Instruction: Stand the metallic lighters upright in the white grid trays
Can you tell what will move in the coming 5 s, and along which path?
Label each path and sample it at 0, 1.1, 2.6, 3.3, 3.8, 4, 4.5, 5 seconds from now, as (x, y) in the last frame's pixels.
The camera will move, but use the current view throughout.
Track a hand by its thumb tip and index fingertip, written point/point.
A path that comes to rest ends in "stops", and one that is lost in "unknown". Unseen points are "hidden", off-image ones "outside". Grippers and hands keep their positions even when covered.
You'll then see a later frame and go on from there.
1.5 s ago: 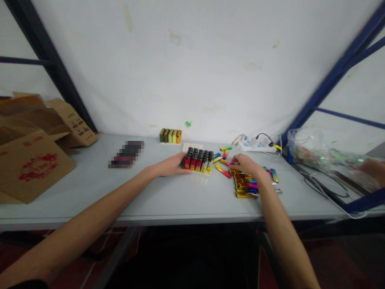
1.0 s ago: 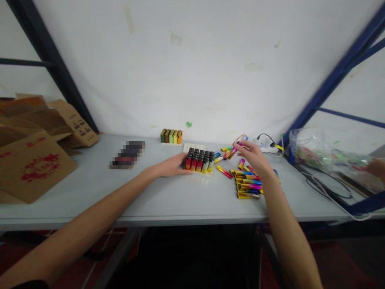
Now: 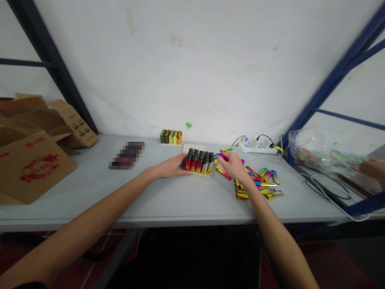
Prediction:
white grid tray full of lighters: (199, 162) (199, 162) (190, 146) stops
white grid tray: (189, 147) (189, 147) (218, 162) (201, 172) (203, 168) (202, 169) stops
pink-gold metallic lighter: (224, 157) (211, 165) (200, 147) stops
pile of metallic lighters: (255, 183) (255, 183) (255, 183) (255, 183) (247, 175) (240, 169) stops
left hand: (193, 174)/(193, 160) (193, 174)/(193, 160) (186, 156)/(179, 152) (194, 182)/(190, 161) (198, 177)/(197, 162) (197, 178)/(196, 163) stops
right hand: (216, 157)/(225, 164) (206, 170)/(218, 174) (220, 170)/(220, 151) (245, 168)/(243, 158) (240, 187)/(239, 169) (235, 180)/(233, 164) (255, 173)/(251, 166) (243, 165)/(238, 163)

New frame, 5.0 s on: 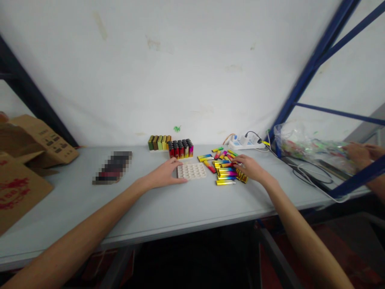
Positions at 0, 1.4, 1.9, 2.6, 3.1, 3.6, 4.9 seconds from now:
white grid tray: (192, 171) (197, 175) stops
red-gold metallic lighter: hidden (217, 153) (214, 158) (190, 163) (186, 164) stops
right hand: (234, 164)/(230, 162) (215, 144)/(217, 160) (210, 150)/(213, 162) (190, 159)/(191, 157) (186, 162)/(186, 160) (217, 151)/(216, 151) (211, 155)/(213, 154)

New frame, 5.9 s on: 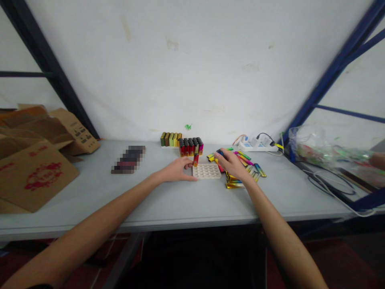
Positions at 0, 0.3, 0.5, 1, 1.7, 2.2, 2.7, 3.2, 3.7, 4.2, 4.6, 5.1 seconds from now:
blue-gold metallic lighter: (221, 153) (222, 157) (222, 157) (213, 156) (199, 164) (198, 163) stops
red-gold metallic lighter: hidden hidden hidden hidden hidden hidden (228, 158) (223, 155) (216, 157) (221, 156) (219, 161) (214, 159)
right hand: (215, 153)/(220, 162) (221, 151)/(223, 163) (221, 155)/(222, 163) (211, 155)/(210, 159) (200, 163)/(200, 164) (200, 163)/(203, 167) (230, 160)/(229, 159) (223, 154)/(223, 155) (220, 152)/(221, 156) (219, 148)/(218, 155) (216, 153)/(222, 166) (212, 153)/(211, 160)

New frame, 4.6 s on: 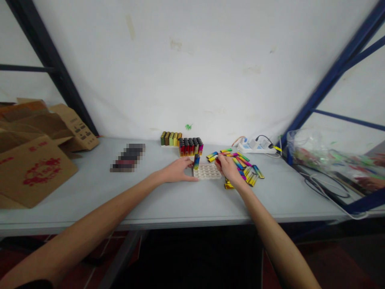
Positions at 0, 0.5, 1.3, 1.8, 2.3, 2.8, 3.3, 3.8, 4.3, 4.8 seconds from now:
red-gold metallic lighter: (218, 161) (213, 160) (199, 166) stops
silver-gold metallic lighter: hidden hidden hidden hidden hidden hidden (219, 153) (225, 153) (218, 155) (218, 161)
right hand: (215, 154)/(221, 166) (211, 153)/(210, 160) (201, 163)/(200, 164) (199, 168)/(200, 171) (222, 161)/(218, 154) (221, 158)/(213, 153) (222, 155)/(220, 156) (226, 146)/(227, 152) (217, 146)/(213, 156) (215, 157)/(218, 165)

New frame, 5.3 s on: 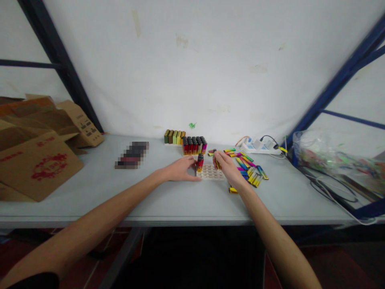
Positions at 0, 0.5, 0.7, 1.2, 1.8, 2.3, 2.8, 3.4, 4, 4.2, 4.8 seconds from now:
silver-gold metallic lighter: (216, 161) (204, 165) (202, 167) stops
blue-gold metallic lighter: hidden hidden hidden hidden hidden (236, 171) (237, 150) (222, 155) (222, 161) (222, 161) (211, 164)
right hand: (214, 152)/(213, 160) (203, 161)/(206, 165) (200, 164)/(206, 169) (217, 169)/(218, 170) (240, 173)/(240, 173) (239, 175)/(240, 174) (234, 151)/(236, 153) (219, 152)/(219, 157) (215, 159)/(222, 167) (215, 159)/(221, 166) (207, 160)/(215, 168)

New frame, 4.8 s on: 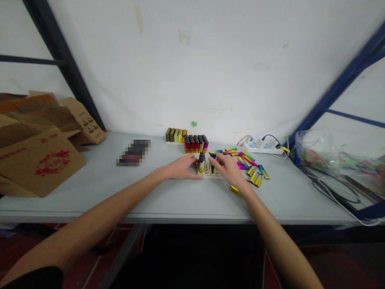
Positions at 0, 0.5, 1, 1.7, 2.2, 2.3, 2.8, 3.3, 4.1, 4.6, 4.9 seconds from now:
blue-gold metallic lighter: (212, 163) (203, 168) (202, 169) stops
pink-gold metallic lighter: hidden hidden (237, 156) (233, 149) (229, 150) (225, 152) (221, 160) (215, 157) (207, 161) stops
right hand: (209, 158)/(216, 167) (199, 169)/(206, 173) (238, 164)/(237, 164) (237, 149)/(238, 150) (227, 146)/(225, 148) (221, 148)/(221, 151) (219, 151)/(223, 164) (213, 153)/(213, 160) (207, 159)/(208, 159) (208, 164)/(206, 162) (209, 165)/(208, 163)

